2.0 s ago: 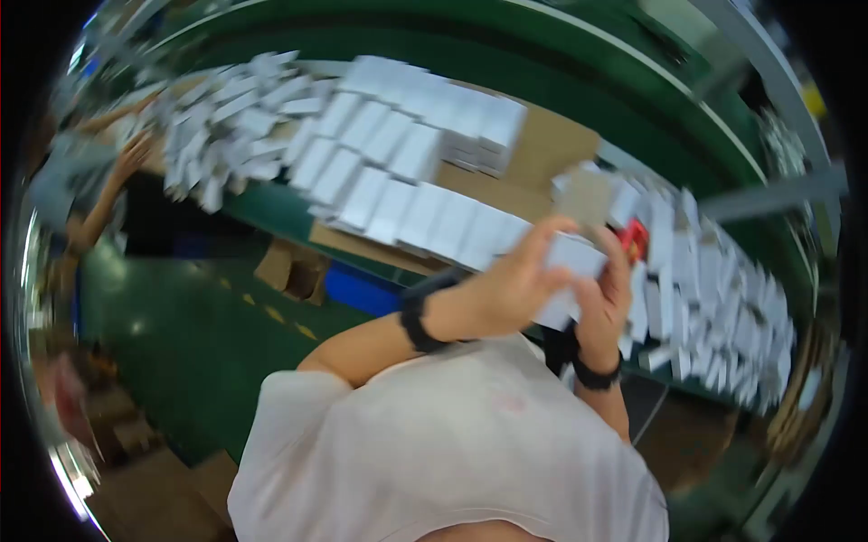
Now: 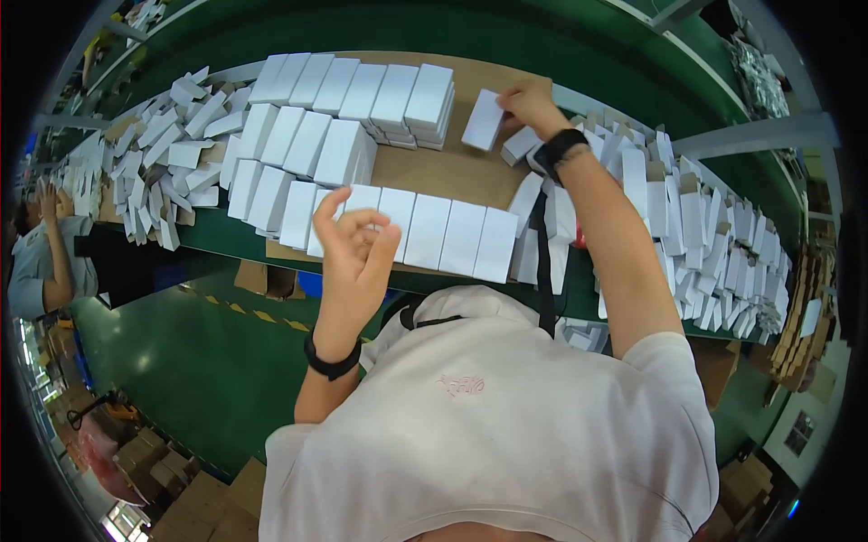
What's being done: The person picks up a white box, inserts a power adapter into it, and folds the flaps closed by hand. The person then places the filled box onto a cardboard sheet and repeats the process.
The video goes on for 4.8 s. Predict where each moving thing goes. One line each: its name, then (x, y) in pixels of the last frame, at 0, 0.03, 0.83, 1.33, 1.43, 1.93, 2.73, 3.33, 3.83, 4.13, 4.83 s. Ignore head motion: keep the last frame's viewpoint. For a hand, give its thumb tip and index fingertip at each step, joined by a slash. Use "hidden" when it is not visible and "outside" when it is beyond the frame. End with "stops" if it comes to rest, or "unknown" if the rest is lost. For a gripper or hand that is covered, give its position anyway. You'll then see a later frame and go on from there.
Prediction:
white carton box: (483, 119) (475, 121) (458, 131) (458, 131) (458, 131) (458, 131) (458, 131) hidden hidden hidden hidden
white carton box: (519, 145) (519, 145) (488, 153) (498, 225) (501, 237) (495, 248) (490, 187) (458, 123) stops
empty white carton box: (541, 136) (541, 136) (541, 136) (541, 136) (541, 136) (541, 136) (541, 136) (527, 140) (533, 132) (564, 176) (521, 224)
left hand: (395, 236)/(354, 197) (386, 238)/(346, 201) (458, 190)/(444, 166) (517, 241)/(489, 169) (517, 245)/(492, 176) (507, 271)/(476, 198) (471, 213)/(428, 159) (393, 201)/(367, 173) (496, 205)/(474, 146) (506, 194)/(470, 122) (498, 260)/(464, 185)
right hand: (495, 105)/(494, 101) (487, 107)/(487, 102) (507, 201)/(483, 189) (532, 210)/(520, 188) (538, 203)/(520, 198) (529, 221)/(511, 195) (505, 159)/(497, 138) (521, 123)/(527, 104) (531, 117)/(521, 91) (543, 169)/(579, 116) (505, 272)/(533, 186)

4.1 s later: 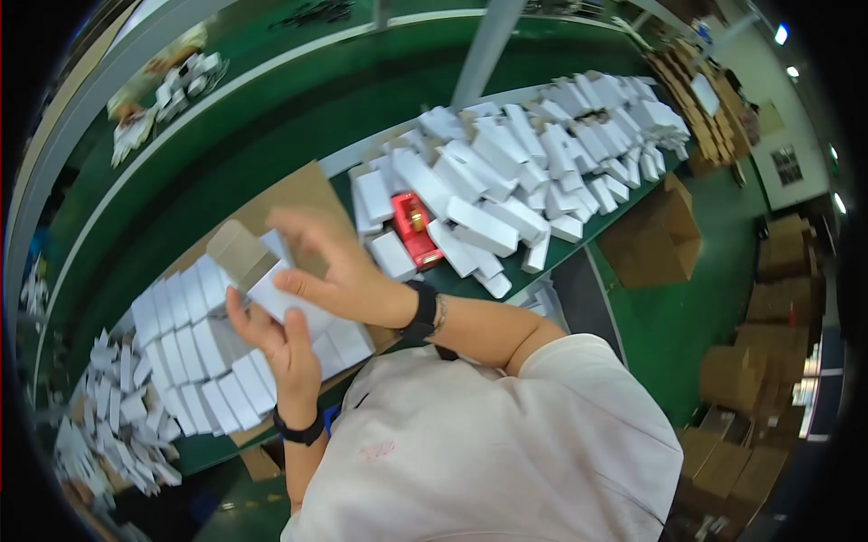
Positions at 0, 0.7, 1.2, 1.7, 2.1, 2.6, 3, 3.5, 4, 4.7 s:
empty white carton box: (278, 287) (292, 335) (214, 388) (278, 325) (308, 264) (123, 405) (144, 388) stops
white carton box: (374, 195) (374, 195) (374, 195) (374, 195) (374, 195) (374, 196) (374, 197) (333, 222) (320, 315) (342, 358)
left hand: (294, 310)/(239, 283) (318, 360)/(264, 328) (229, 408)/(202, 390) (291, 342)/(257, 321) (288, 349)/(251, 327) (145, 402)/(134, 412) (133, 393)/(124, 394) (284, 356)/(230, 327) (353, 338)/(271, 298) (364, 365)/(304, 327)
right hand: (283, 283)/(272, 227) (323, 366)/(293, 296) (424, 184)/(417, 165) (351, 340)/(313, 274) (331, 297)/(312, 241) (344, 256)/(322, 214) (384, 201)/(385, 173) (333, 237)/(338, 169) (327, 327)/(316, 263) (340, 334)/(309, 311)

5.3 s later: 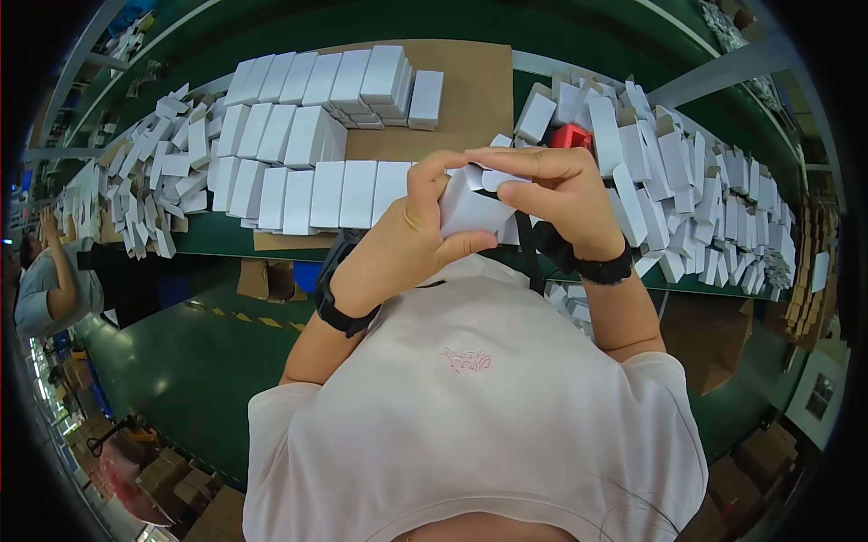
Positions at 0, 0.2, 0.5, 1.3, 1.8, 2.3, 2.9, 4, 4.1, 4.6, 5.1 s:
white carton box: (475, 205) (470, 198) (469, 192) (417, 87) (417, 87) (417, 87) (417, 87) hidden hidden hidden hidden
white carton box: (500, 144) (500, 144) (500, 144) (493, 165) (490, 152) (482, 192) (465, 193) (411, 72) stops
white carton box: (534, 117) (534, 117) (534, 117) (534, 117) (534, 117) (534, 117) (534, 117) (523, 115) (529, 105) (445, 96) (431, 154)
left hand: (493, 244)/(461, 160) (490, 235)/(451, 155) (487, 224)/(451, 145) (392, 180)/(373, 152) (494, 203)/(441, 117) (493, 210)/(468, 141) (469, 207)/(442, 144) (360, 171)/(334, 147) (378, 165)/(353, 137) (471, 144)/(416, 94) (460, 161)/(458, 120)
right hand: (507, 193)/(483, 163) (500, 192)/(474, 165) (486, 196)/(470, 165) (492, 147)/(507, 135) (502, 149)/(512, 94) (486, 165)/(491, 150) (498, 164)/(478, 140) (511, 99)/(522, 88) (524, 104)/(534, 93) (467, 138)/(502, 91) (468, 186)/(482, 126)

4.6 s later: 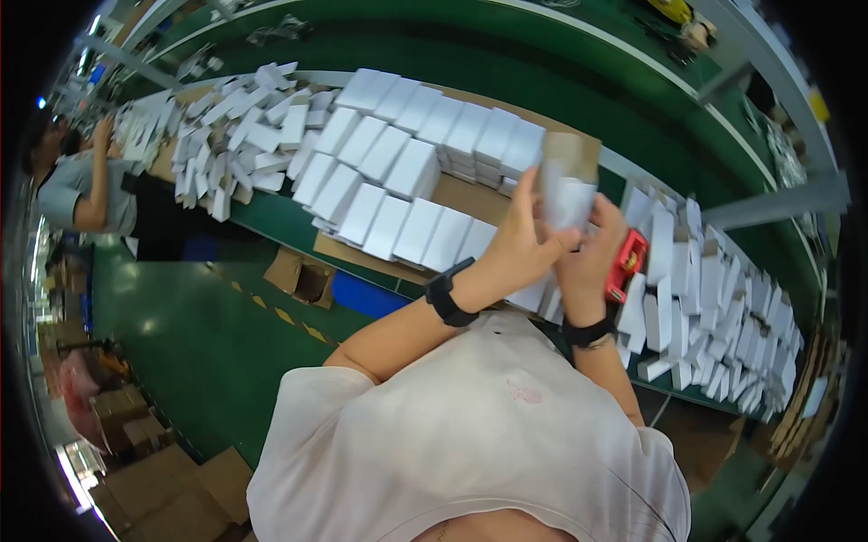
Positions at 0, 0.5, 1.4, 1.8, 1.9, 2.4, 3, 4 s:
white carton box: (567, 192) (562, 245) (577, 268) (575, 262) (570, 258) (559, 184) stops
white carton box: (604, 247) (604, 247) (604, 247) (604, 247) (604, 247) (604, 247) (607, 246) (618, 290)
left hand: (563, 232)/(529, 172) (558, 247)/(563, 211) (553, 273)/(544, 225) (548, 268)/(535, 220) (546, 263)/(534, 215) (491, 224)/(467, 183) (490, 227)/(479, 199) (570, 284)/(558, 215)
right hand: (556, 223)/(599, 194) (554, 268)/(580, 222) (580, 251)/(572, 224) (574, 255)/(564, 231) (565, 261)/(556, 234) (563, 170)/(557, 161) (584, 255)/(595, 229) (572, 267)/(598, 223)

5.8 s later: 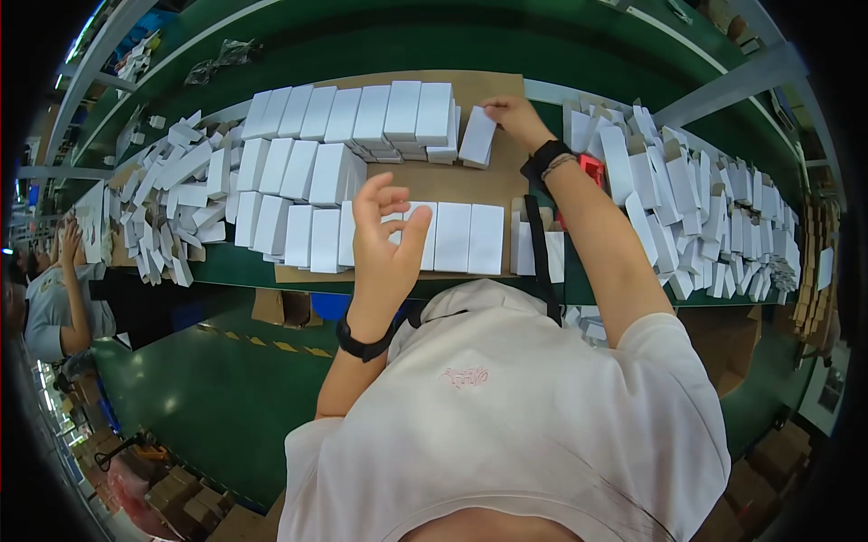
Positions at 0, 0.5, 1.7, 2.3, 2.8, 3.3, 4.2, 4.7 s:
white carton box: (523, 249) (523, 249) (523, 249) (521, 227) (477, 226) (411, 246) (435, 236) (461, 242)
white carton box: (553, 255) (553, 255) (549, 246) (568, 231) (529, 232) (511, 236) (467, 260) (467, 260)
left hand: (430, 214)/(391, 178) (396, 223)/(370, 194) (500, 265)/(496, 234) (555, 266)/(521, 195) (499, 248)/(474, 189) (425, 242)/(383, 201) (466, 248)/(409, 203) (483, 257)/(435, 202)
right hand: (486, 111)/(481, 107) (502, 131)/(506, 108) (525, 266)/(550, 232) (513, 249)/(586, 218) (535, 228)/(532, 173) (520, 207)/(518, 205) (452, 224)/(443, 205) (481, 221)/(460, 205)

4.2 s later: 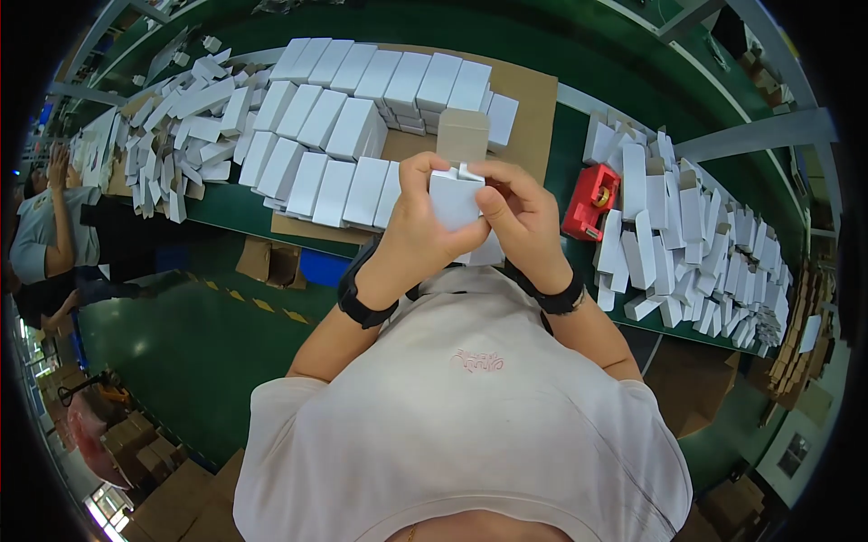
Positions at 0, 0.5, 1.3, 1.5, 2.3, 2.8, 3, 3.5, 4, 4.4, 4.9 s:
white carton box: (458, 203) (484, 214) (524, 118) (505, 112) stops
white carton box: (486, 248) (486, 248) (486, 248) (481, 221) (490, 196) (491, 216) (490, 220) (492, 220) (539, 139) (522, 133) (522, 133)
white carton box: hidden hidden hidden hidden (605, 141) (605, 141) (605, 141) (605, 141) (605, 141) (605, 141) (630, 151)
left hand: (487, 222)/(441, 164) (500, 235)/(468, 168) (481, 212)/(445, 155) (484, 228)/(449, 181) (496, 227)/(477, 163) (497, 226)/(470, 164) (497, 242)/(471, 171) (499, 243)/(476, 172) (437, 183)/(413, 144) (419, 188)/(409, 166) (481, 199)/(479, 176)
right hand: (480, 193)/(474, 174) (509, 197)/(493, 176) (542, 90)/(534, 87) (516, 81)/(510, 78) (506, 203)/(515, 165) (519, 204)/(517, 186) (520, 200)/(509, 174) (516, 223)/(505, 193) (552, 116)/(545, 115) (551, 129)/(557, 115) (635, 163)/(653, 132)

